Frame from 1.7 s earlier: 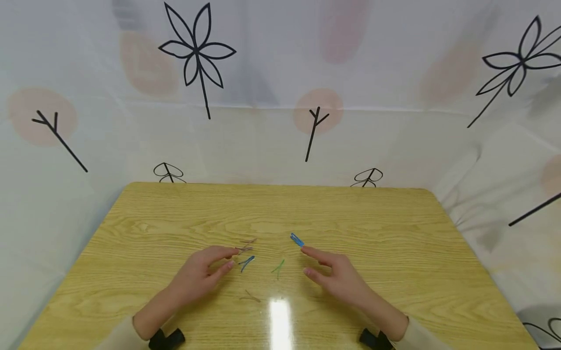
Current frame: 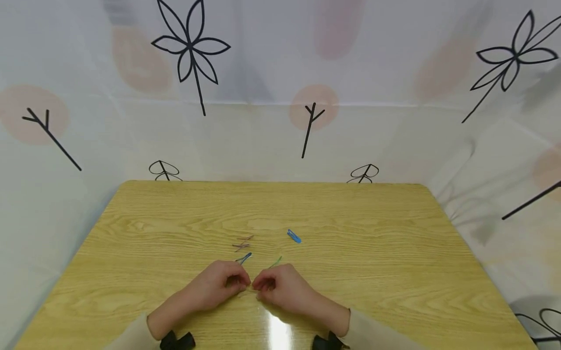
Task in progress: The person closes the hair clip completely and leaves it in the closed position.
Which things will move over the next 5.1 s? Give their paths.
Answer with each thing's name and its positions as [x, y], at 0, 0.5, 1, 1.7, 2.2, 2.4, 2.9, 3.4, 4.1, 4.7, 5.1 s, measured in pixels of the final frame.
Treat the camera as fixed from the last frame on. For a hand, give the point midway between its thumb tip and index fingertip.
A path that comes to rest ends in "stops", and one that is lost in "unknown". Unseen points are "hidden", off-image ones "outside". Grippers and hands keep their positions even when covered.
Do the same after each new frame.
peach snap hair clip: [250, 292] [251, 288] [254, 278] [257, 267] [258, 268] [259, 268] [258, 270] [258, 272] [258, 275] [266, 260] [271, 253]
left hand: [255, 288] [254, 286] [256, 284] [258, 271] [262, 271] [261, 272] [263, 273] [261, 275] [262, 278] [271, 263] [275, 256]
right hand: [264, 294] [266, 287] [270, 277] [269, 271] [271, 269] [271, 267] [271, 270] [272, 272] [271, 275] [278, 263] [284, 254]

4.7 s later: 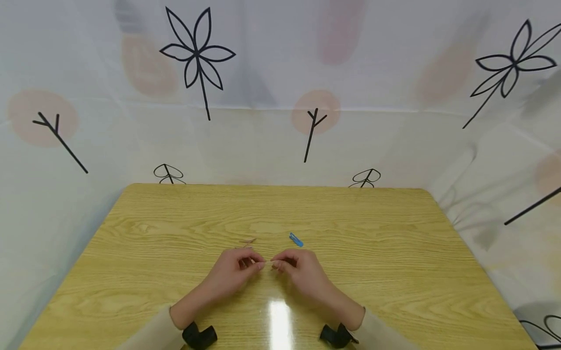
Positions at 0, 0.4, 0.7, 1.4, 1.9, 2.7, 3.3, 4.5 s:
peach snap hair clip: [268, 262] [273, 256] [276, 254] [279, 255] stops
left hand: [273, 266] [278, 259] [280, 257] [284, 255] [283, 254] [281, 267] [284, 273] [281, 273]
right hand: [280, 265] [286, 257] [288, 255] [291, 254] [295, 254] [292, 260] stops

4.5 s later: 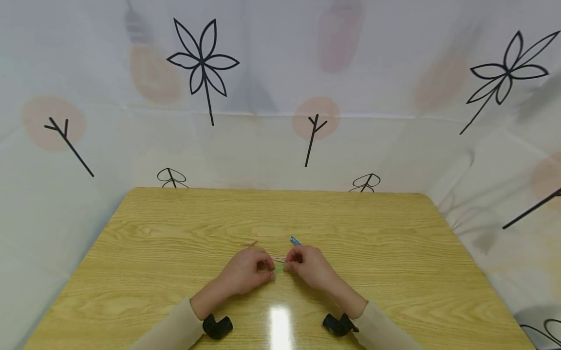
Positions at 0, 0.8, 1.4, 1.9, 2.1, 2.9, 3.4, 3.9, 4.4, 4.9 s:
green snap hair clip: [279, 267] [278, 259] [280, 257] [280, 257] [280, 257] [280, 258] [280, 256] stops
left hand: [282, 275] [280, 261] [283, 259] [283, 260] [283, 261] [283, 260] [283, 256] stops

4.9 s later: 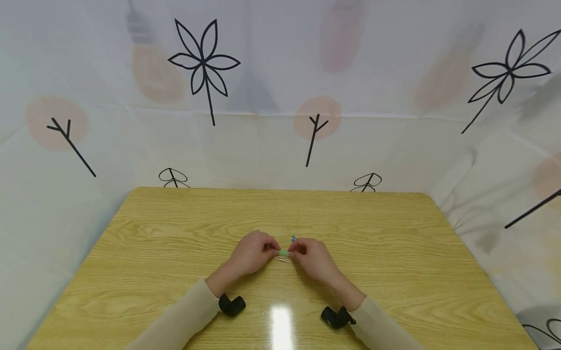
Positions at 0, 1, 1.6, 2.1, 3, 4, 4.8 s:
left hand: [286, 253] [288, 252] [298, 239] [303, 239] [302, 240] [296, 245] [292, 244]
right hand: [297, 254] [299, 254] [309, 243] [309, 247] [310, 245] [306, 241] [302, 244]

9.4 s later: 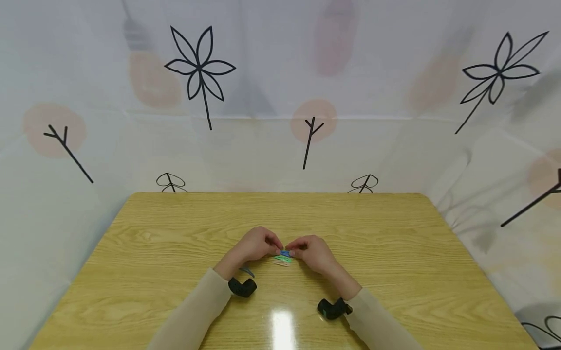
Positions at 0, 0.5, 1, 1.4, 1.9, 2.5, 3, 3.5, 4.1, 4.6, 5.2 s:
left hand: [289, 252] [289, 249] [289, 248] [281, 247] [263, 253] [250, 265] [249, 273] [250, 277] [253, 274] [256, 273] [260, 273]
right hand: [296, 252] [298, 249] [298, 247] [292, 249] [281, 256] [265, 269] [260, 278] [259, 281] [263, 275] [266, 271] [270, 268]

